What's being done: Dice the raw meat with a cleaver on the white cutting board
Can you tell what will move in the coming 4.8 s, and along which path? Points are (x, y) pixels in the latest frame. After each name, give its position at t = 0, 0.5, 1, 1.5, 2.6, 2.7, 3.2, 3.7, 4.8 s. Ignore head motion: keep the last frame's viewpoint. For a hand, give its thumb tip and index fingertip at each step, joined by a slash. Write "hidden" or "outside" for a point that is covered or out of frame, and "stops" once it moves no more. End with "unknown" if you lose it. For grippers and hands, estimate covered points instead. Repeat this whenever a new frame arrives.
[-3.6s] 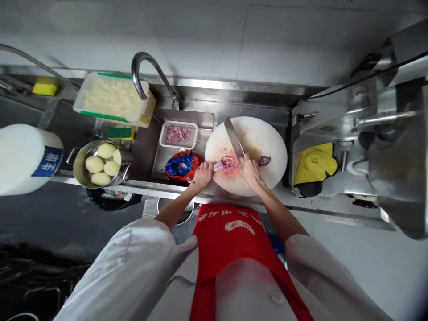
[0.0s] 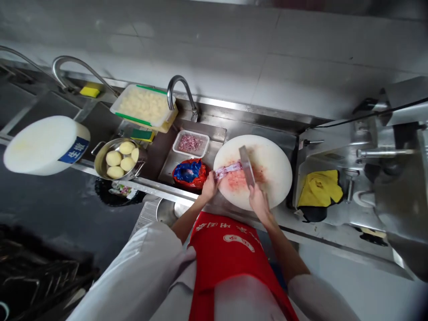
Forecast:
steel cleaver: (247, 167) (221, 160) (247, 178) (260, 178) (226, 166) (229, 155) (228, 176) (233, 164) (237, 171)
long strip of raw meat: hidden (223, 173) (224, 168) (234, 174) (229, 176) (227, 177) (234, 174) stops
right hand: (251, 188)/(252, 188) (226, 172)/(226, 170) (253, 195)/(255, 195) (266, 196)/(267, 197) (233, 184)/(236, 183) (232, 180)/(236, 179) (236, 191)/(237, 192) (241, 180)/(244, 180) (245, 187)/(247, 186)

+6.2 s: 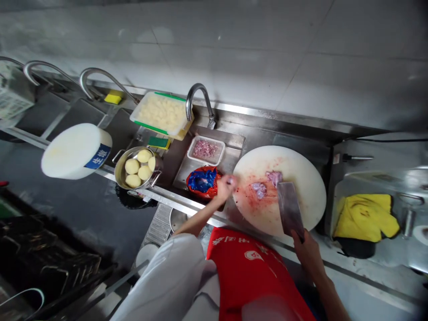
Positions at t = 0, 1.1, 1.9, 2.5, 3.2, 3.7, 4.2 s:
steel cleaver: (290, 209) (281, 205) (267, 196) (265, 188) (263, 193) (264, 177) (262, 171)
long strip of raw meat: (259, 189) (261, 197) (263, 201) (260, 196) (259, 200) (260, 201) (259, 193)
left hand: (235, 178)/(235, 178) (257, 190)/(263, 193) (260, 201)/(263, 197) (243, 193)/(242, 192) (259, 203)/(263, 201) (254, 203)/(260, 201) (257, 201)/(259, 199)
right hand: (292, 229)/(293, 231) (291, 229)/(291, 229) (273, 221)/(270, 219) (269, 213)/(267, 213) (270, 217)/(270, 217) (268, 193)/(268, 193) (265, 192)/(265, 190)

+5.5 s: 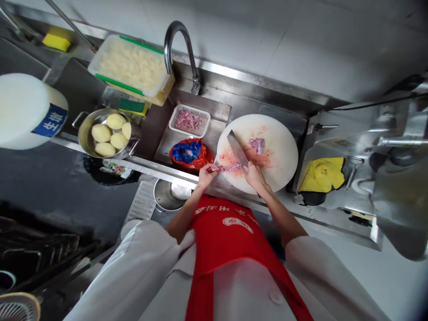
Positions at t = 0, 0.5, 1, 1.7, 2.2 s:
steel cleaver: (237, 149) (236, 148) (242, 153) (246, 156) (240, 155)
left hand: (221, 170)/(216, 170) (220, 173)/(214, 173) (229, 172)/(226, 172) (230, 174)/(231, 174) (224, 173)/(226, 174)
right hand: (245, 168)/(246, 168) (242, 167)/(244, 167) (249, 171)/(250, 171) (251, 175)/(251, 175) (245, 174)/(246, 175)

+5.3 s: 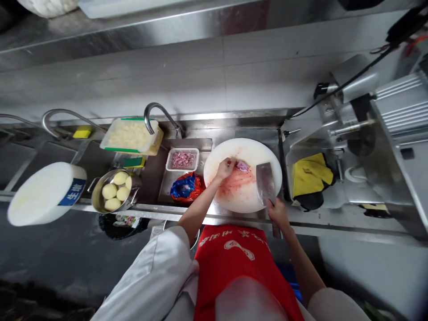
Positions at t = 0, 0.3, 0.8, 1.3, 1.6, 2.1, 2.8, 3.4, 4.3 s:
steel cleaver: (265, 183) (266, 184) (264, 183) (237, 179) (224, 183) (220, 173) (221, 156) (221, 171) (218, 178)
pale pink chunk of raw meat: (242, 166) (245, 166) (239, 177) (226, 186) (220, 190) (219, 190) (219, 190) (218, 191) (215, 192)
left hand: (235, 161)/(236, 162) (242, 168)/(242, 166) (237, 182)/(239, 174) (216, 192)/(216, 193) (209, 193)/(208, 196) (212, 196)/(209, 197) (211, 195)/(211, 198) (211, 196)/(210, 198) (212, 193)/(212, 191)
right hand: (266, 199)/(267, 201) (267, 201)/(266, 203) (268, 200)/(268, 201) (247, 197)/(248, 198) (237, 198)/(237, 196) (229, 191)/(231, 190) (225, 183)/(231, 182) (228, 189)/(232, 189) (223, 196)/(225, 195)

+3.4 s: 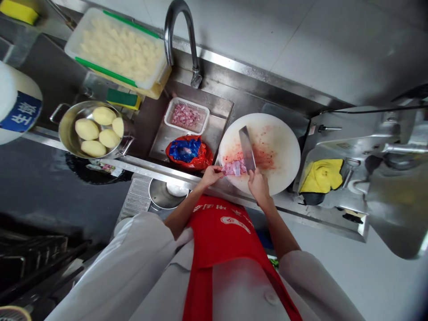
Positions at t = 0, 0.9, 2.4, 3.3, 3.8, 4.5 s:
steel cleaver: (247, 149) (238, 155) (263, 151) (263, 158) (258, 155) (240, 157)
pale pink chunk of raw meat: (233, 169) (230, 169) (241, 165) (246, 164) (246, 166) (243, 169)
left hand: (228, 172)/(224, 174) (229, 170)/(228, 167) (234, 170)/(237, 168) (247, 170)/(245, 166) (241, 165)/(238, 162) (243, 174)/(237, 169)
right hand: (252, 171)/(253, 172) (240, 176)/(241, 175) (260, 174)/(260, 174) (276, 176)/(274, 174) (271, 174)/(270, 172) (258, 169)/(257, 168)

